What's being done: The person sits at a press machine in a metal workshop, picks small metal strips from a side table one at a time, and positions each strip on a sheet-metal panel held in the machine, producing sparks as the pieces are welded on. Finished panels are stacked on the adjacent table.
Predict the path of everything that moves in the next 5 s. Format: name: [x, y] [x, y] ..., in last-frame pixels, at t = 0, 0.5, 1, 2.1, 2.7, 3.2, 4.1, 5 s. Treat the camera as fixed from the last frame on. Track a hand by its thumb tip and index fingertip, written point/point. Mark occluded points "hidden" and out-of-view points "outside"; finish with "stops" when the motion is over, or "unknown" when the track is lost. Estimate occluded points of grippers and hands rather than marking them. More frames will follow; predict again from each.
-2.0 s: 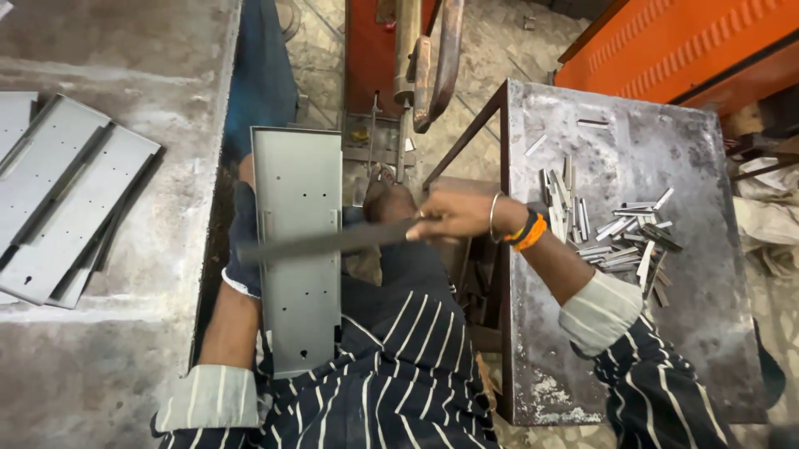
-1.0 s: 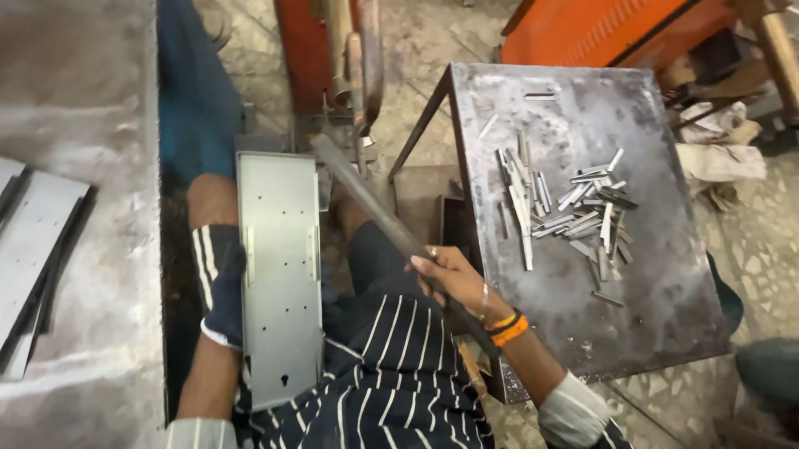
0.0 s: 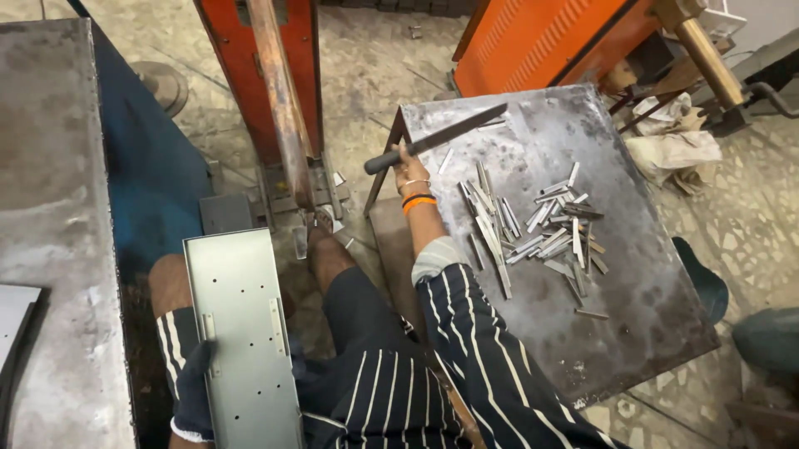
grey sheet-metal panel: [243, 349] [250, 342] [224, 350] outside outside outside hidden hidden
grey sheet-metal panel: [15, 318] [15, 318] [15, 318] [15, 318] [13, 367] [107, 337] [103, 274] [299, 269]
small flat metal spacer: hidden hidden [310, 381] [177, 387] [174, 404] [164, 398] [449, 241] [313, 297]
left hand: [204, 343]/[234, 337] [214, 328]/[241, 313] [184, 327]/[250, 305] outside [41, 417]/[6, 414] [122, 361]/[123, 358] [77, 285]/[56, 263] [292, 286]/[298, 281]
right hand: [399, 145]/[398, 142] [331, 277]/[330, 283] [284, 411]/[305, 401] [165, 385]/[172, 390] [170, 404]/[173, 407] [163, 400]/[163, 403] [432, 241]/[446, 241] [297, 304]/[310, 284]

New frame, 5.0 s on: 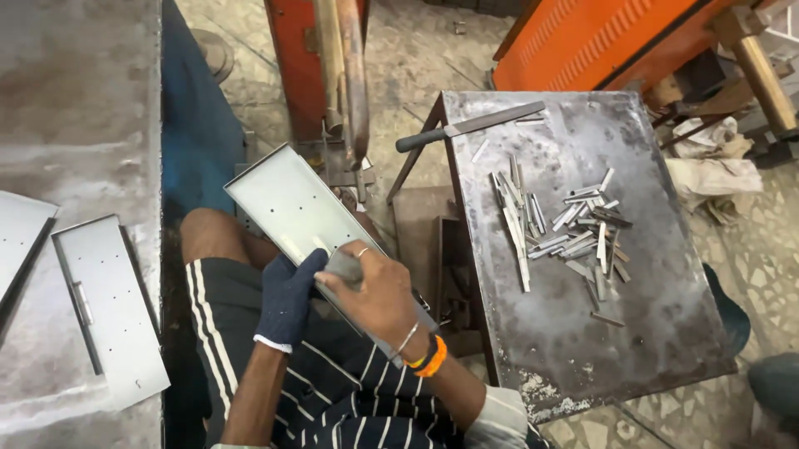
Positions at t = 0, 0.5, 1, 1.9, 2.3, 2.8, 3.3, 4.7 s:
grey sheet-metal panel: [322, 243] [314, 242] [321, 250] [344, 246] [350, 243] [328, 177] [331, 216] outside
small flat metal spacer: [342, 266] [352, 249] [363, 231] [387, 210] [392, 205] [385, 193] hidden [223, 322]
small metal strip: hidden hidden [350, 206] [374, 194] [380, 191] [366, 135] [369, 195] hidden
left hand: [318, 255]/[323, 252] [314, 257]/[318, 248] [311, 249]/[316, 237] [335, 223]/[333, 201] [337, 214]/[336, 189] [320, 145]/[320, 126] [320, 176]/[323, 159] [107, 357]/[32, 364]
right hand: [326, 270]/[340, 252] [337, 253]/[330, 230] [354, 226]/[359, 199] [375, 200]/[382, 193] [380, 201]/[392, 206] [381, 205]/[385, 162] [379, 239]/[395, 237] [235, 322]/[238, 320]

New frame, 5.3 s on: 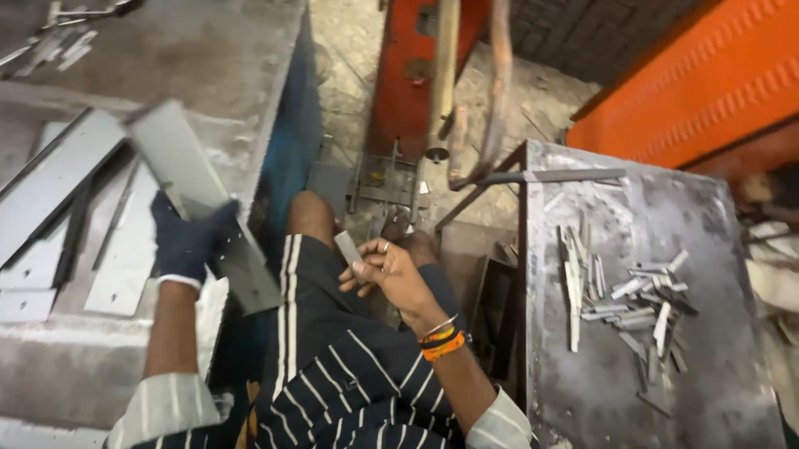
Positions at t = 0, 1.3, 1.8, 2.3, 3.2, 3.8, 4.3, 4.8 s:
grey sheet-metal panel: [202, 206] [418, 268] [420, 273] [412, 266] [453, 256] [461, 229] [451, 206] [456, 229]
small flat metal spacer: [351, 252] [563, 286] [445, 265] [456, 262] [481, 235] [485, 245] [476, 233] [481, 249]
small metal strip: hidden hidden [429, 263] [444, 245] [473, 219] [479, 209] [475, 189] [478, 214]
left hand: [238, 211]/[179, 190] [395, 246]/[395, 238] [409, 269]/[409, 257] [401, 261]/[402, 248] [433, 230]/[427, 200] [439, 199]/[434, 170] [435, 171]/[432, 139] [426, 208]/[422, 165]
right hand: [359, 262]/[359, 255] [549, 283]/[550, 284] [436, 265]/[445, 260] [446, 261]/[470, 242] [471, 228]/[477, 224] [479, 237]/[495, 206] [467, 232]/[481, 199] [470, 252]/[482, 217]

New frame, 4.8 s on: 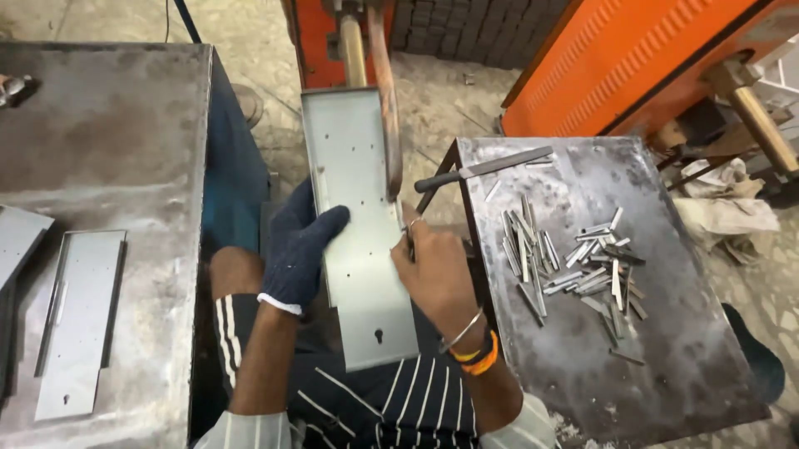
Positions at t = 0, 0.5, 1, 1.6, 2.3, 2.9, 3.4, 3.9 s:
grey sheet-metal panel: [360, 228] [221, 287] outside outside hidden hidden hidden hidden
grey sheet-metal panel: [81, 323] [81, 323] [81, 323] [97, 318] [145, 232] [350, 283] [349, 282] [364, 279]
small flat metal spacer: [408, 239] [310, 315] [223, 380] [243, 371] [345, 264] [520, 289] [541, 292] [388, 291]
small metal strip: [396, 207] [273, 254] hidden hidden hidden hidden hidden hidden
left hand: [343, 215]/[331, 175] [226, 274]/[195, 247] outside [141, 334]/[33, 342] [168, 252]/[151, 233] [334, 263]/[342, 260] [328, 264]/[339, 264] [367, 279]/[368, 273]
right hand: [398, 245]/[401, 209] [281, 272]/[303, 279] [227, 379]/[239, 381] [243, 372]/[251, 376] [352, 268]/[345, 265] [521, 293]/[533, 292] [521, 287]/[529, 294] [388, 294]/[396, 287]

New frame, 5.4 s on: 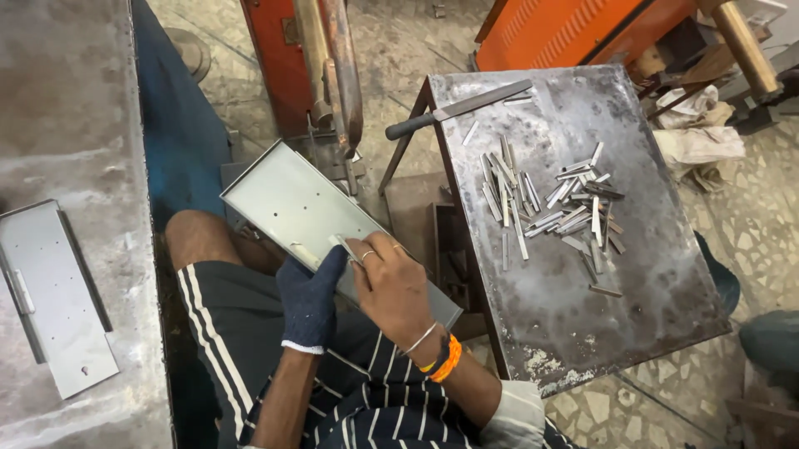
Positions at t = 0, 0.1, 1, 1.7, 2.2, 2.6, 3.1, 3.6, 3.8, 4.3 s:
grey sheet-metal panel: [335, 243] [330, 239] [327, 220] [331, 218] [314, 158] [315, 165] [263, 230] outside outside outside
small flat metal spacer: [353, 254] [353, 243] [379, 194] [377, 187] [374, 176] [375, 180] [283, 281] [200, 374] [200, 377] [228, 343]
small metal strip: [341, 244] [341, 236] [362, 167] [363, 169] [356, 126] [360, 136] [313, 172] hidden hidden hidden
left hand: [339, 254]/[332, 241] [336, 253]/[329, 241] [336, 219]/[321, 190] [330, 205]/[317, 174] [304, 137]/[297, 115] [308, 151]/[305, 125] [259, 213]/[248, 186] outside outside [124, 296]/[40, 303]
right hand: [356, 262]/[348, 242] [360, 244]/[354, 225] [365, 190]/[370, 168] [363, 184]/[372, 166] [366, 176]/[365, 138] [372, 191]/[378, 174] [307, 204]/[338, 217] [214, 379]/[227, 371] [217, 381]/[229, 374] [236, 345]/[236, 344]

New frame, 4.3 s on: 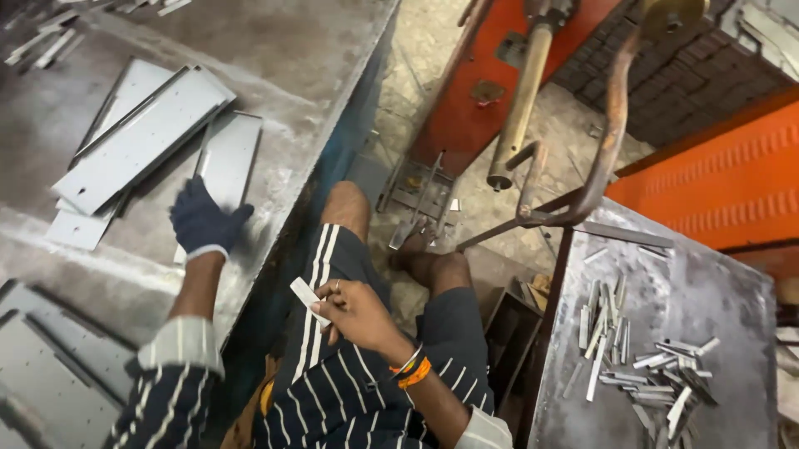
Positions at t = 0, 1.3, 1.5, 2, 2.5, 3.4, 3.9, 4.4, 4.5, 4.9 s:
grey sheet-metal panel: [222, 181] [343, 214] [393, 248] [411, 280] [438, 279] [437, 275] [451, 278] [478, 272] [478, 274] [483, 280]
small flat metal spacer: [310, 299] [522, 306] [512, 305] [482, 301] [448, 298] [464, 286] [478, 285] [508, 283] [510, 280] [515, 275]
small metal strip: hidden hidden hidden hidden [437, 270] [454, 266] [474, 259] [507, 247] stops
left hand: [247, 209]/[196, 179] [321, 192]/[323, 184] [365, 221]/[365, 222] [384, 245]/[389, 250] [425, 276]/[426, 275] [424, 277]/[428, 269] [428, 271]/[433, 263] [464, 279]/[461, 256] [467, 270]/[465, 252] [468, 265]/[468, 247]
right hand: [316, 305]/[313, 304] [505, 307]/[506, 297] [550, 327]/[557, 335] [562, 343]/[570, 340] [450, 295]/[458, 290] [458, 286]/[471, 268] [472, 278]/[484, 264] [504, 270]/[513, 262] [503, 267]/[508, 264] [509, 261]/[510, 262]

